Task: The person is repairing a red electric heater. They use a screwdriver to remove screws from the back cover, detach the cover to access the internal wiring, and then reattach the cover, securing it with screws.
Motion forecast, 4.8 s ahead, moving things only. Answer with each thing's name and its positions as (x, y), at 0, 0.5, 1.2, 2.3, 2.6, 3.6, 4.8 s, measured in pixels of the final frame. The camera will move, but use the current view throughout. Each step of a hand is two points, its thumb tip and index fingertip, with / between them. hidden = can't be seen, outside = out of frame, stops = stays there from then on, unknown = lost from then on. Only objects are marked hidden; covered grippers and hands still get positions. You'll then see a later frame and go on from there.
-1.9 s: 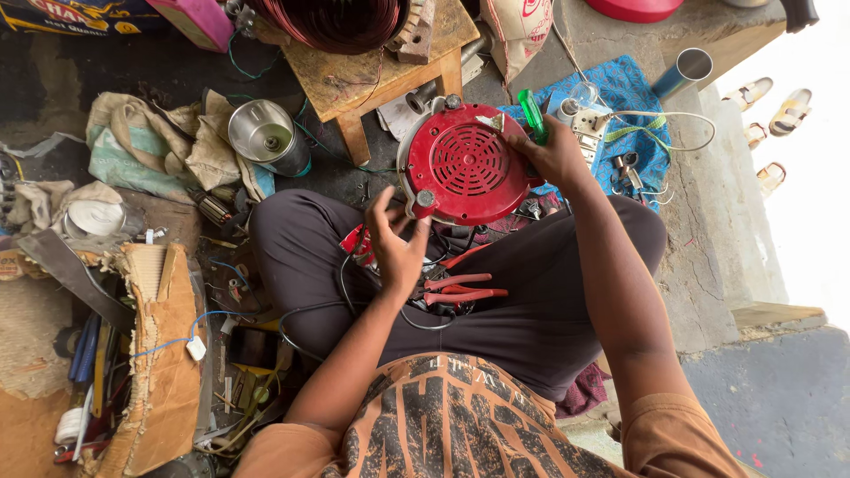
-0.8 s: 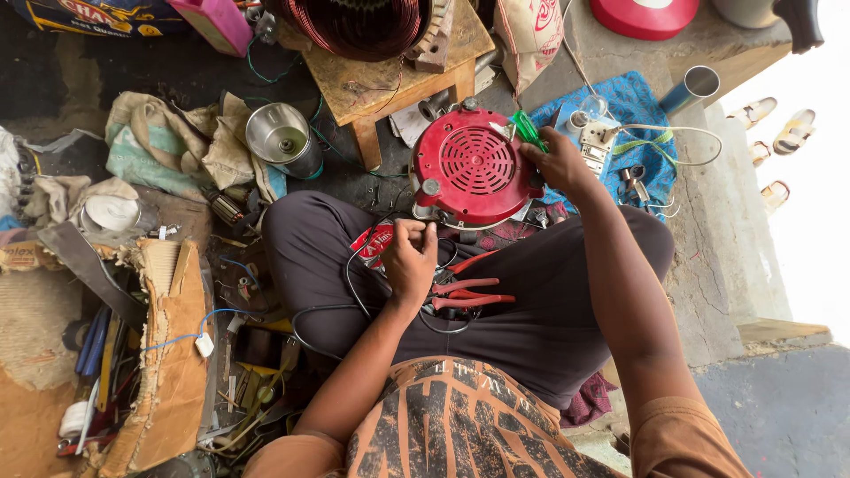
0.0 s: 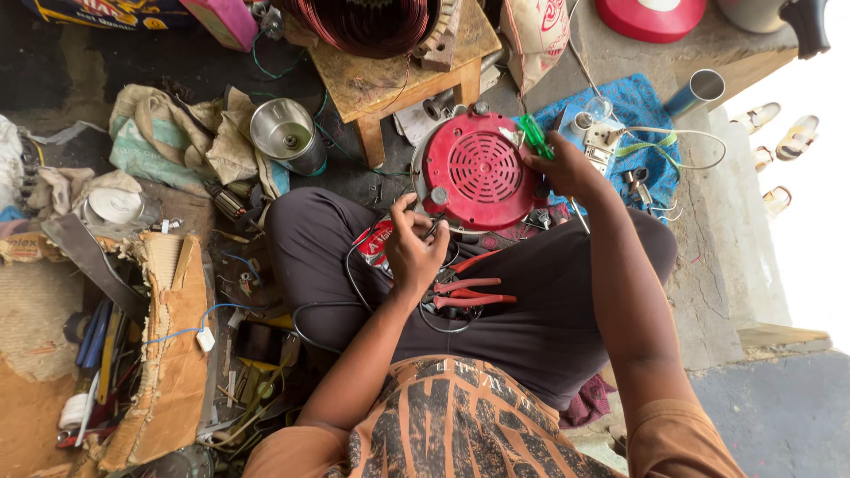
red and white round appliance with vented cover: (481, 170) (472, 167) (469, 174) (472, 172) (472, 172) (475, 173) (469, 186)
green-handled screwdriver: (542, 147) (533, 137) (524, 147) (525, 146) (523, 145) (527, 146) (520, 156)
left hand: (445, 222)/(416, 201) (444, 213)/(415, 188) (448, 211)/(419, 189) (464, 248)/(457, 244) (452, 236)/(438, 235) (445, 191)/(409, 162) (443, 165)/(423, 144)
right hand: (526, 160)/(543, 155) (516, 153)/(529, 136) (507, 161)/(530, 148) (508, 157)/(525, 145) (508, 157)/(526, 143) (505, 154)/(530, 139) (499, 173)/(517, 143)

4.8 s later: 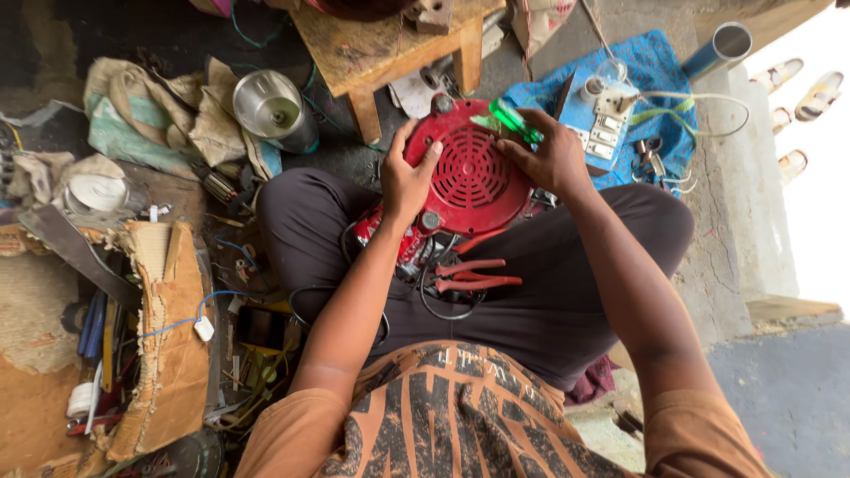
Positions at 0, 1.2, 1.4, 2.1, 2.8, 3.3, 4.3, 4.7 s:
red and white round appliance with vented cover: (467, 167) (474, 147) (469, 142) stops
green-handled screwdriver: (522, 129) (514, 76) (521, 86) (493, 170) (504, 148) (629, 121) (587, 134) (564, 144)
left hand: (438, 143)/(416, 119) (443, 125)/(422, 101) (439, 122)/(419, 100) (366, 159)/(368, 156) (370, 162)/(372, 157) (386, 147)/(388, 138) (478, 200)/(480, 191) (480, 205)/(479, 195)
right hand: (500, 148)/(519, 115) (488, 82)/(518, 70) (512, 101)/(533, 96) (479, 181)/(493, 166) (519, 156)/(512, 137) (593, 125)/(576, 126) (548, 143)/(545, 138) (529, 161)/(526, 155)

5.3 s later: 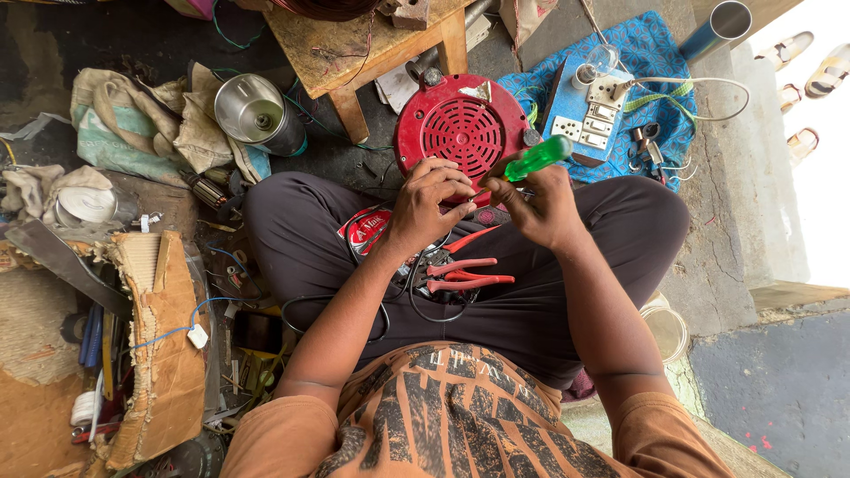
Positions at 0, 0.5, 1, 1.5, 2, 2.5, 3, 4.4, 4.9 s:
green-handled screwdriver: (523, 167) (510, 146) (499, 161) (476, 169) (492, 169) (500, 182) (501, 164) (494, 193) (485, 186)
left hand: (475, 209)/(470, 195) (474, 217)/(467, 198) (456, 191)/(439, 142) (448, 122)/(416, 82) (448, 115)/(415, 83) (446, 118)/(421, 87) (447, 119)/(420, 85) (415, 114)/(413, 89) (414, 115)/(413, 91)
right hand: (488, 181)/(490, 182) (485, 177)/(489, 170) (472, 186)/(484, 176) (474, 190)/(478, 169) (474, 196)/(471, 178) (473, 197)/(470, 179) (487, 185)/(502, 122) (487, 205)/(477, 149) (486, 202)/(473, 145)

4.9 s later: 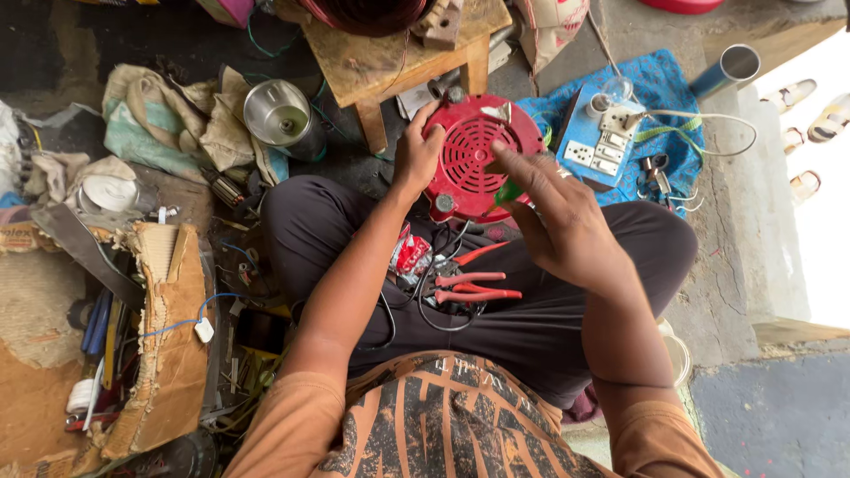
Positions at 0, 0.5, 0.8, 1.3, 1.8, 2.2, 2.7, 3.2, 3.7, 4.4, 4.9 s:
red and white round appliance with vented cover: (478, 158) (483, 155) (483, 155) (483, 155) (483, 155) (483, 155) (484, 143) (482, 143) (481, 141) (475, 142) (473, 141)
green-handled screwdriver: (507, 194) (513, 193) (521, 190) (518, 202) (571, 166) (571, 37) (536, 32) (528, 33) (521, 33) (500, 15) (492, 6)
left hand: (436, 126)/(436, 103) (391, 157)/(397, 154) (392, 167)/(395, 169) (396, 166)/(393, 161) (447, 109)/(451, 96) (484, 90)/(498, 78) (483, 89)/(492, 76) (480, 92)/(489, 71) (476, 93)/(484, 72) (480, 110)/(475, 92) (485, 117)/(473, 94)
right hand: (506, 210)/(500, 154) (500, 194)/(511, 147) (501, 194)/(507, 147) (513, 214)/(509, 164) (567, 154)/(598, 109) (566, 21)/outside (531, 23)/outside (518, 29)/outside (511, 31)/outside (486, 20)/outside (495, 13)/outside

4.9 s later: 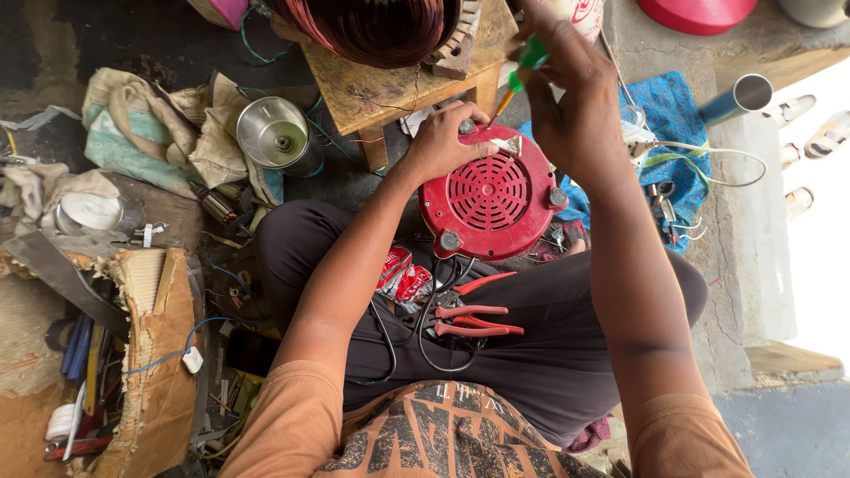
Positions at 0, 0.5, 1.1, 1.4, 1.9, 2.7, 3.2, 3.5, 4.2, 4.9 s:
left hand: (494, 152)/(482, 126) (493, 150)/(483, 125) (492, 149)/(483, 125) (492, 151)/(484, 126) (469, 160)/(462, 116) (456, 150)/(458, 117) (445, 167)/(451, 118) stops
right hand: (522, 73)/(529, 13) (525, 74)/(540, 12) (525, 59)/(534, 13) (518, 64)/(536, 8) (522, 70)/(539, 9) (516, 63)/(534, 20) (522, 62)/(528, 26) (511, 60)/(530, 22) (508, 60)/(535, 6) (502, 65)/(525, 3)

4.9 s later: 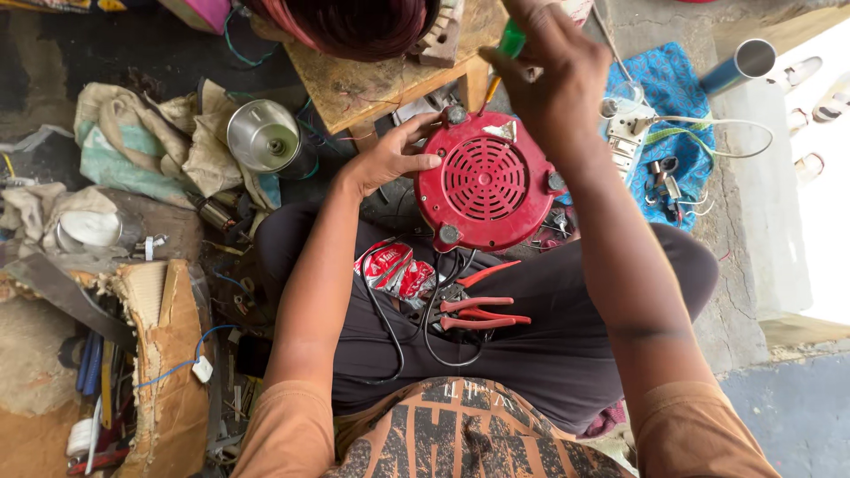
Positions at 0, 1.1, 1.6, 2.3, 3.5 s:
red and white round appliance with vented cover: (485, 179) (435, 209) (401, 196) (405, 197) (469, 231)
green-handled screwdriver: (505, 56) hidden (561, 172) (605, 144) (609, 142)
blue bag with green handles: (648, 133) (648, 133) (648, 133) (651, 155) (636, 116)
left hand: (438, 164)/(441, 118) (412, 189)/(405, 142) (364, 191)/(347, 161) (367, 187)/(354, 155) (431, 239)/(419, 199)
right hand: (485, 56)/outside (630, 77)/(645, 65) (507, 202)/(489, 159) (545, 107)/(553, 101) (558, 104)/(567, 78)

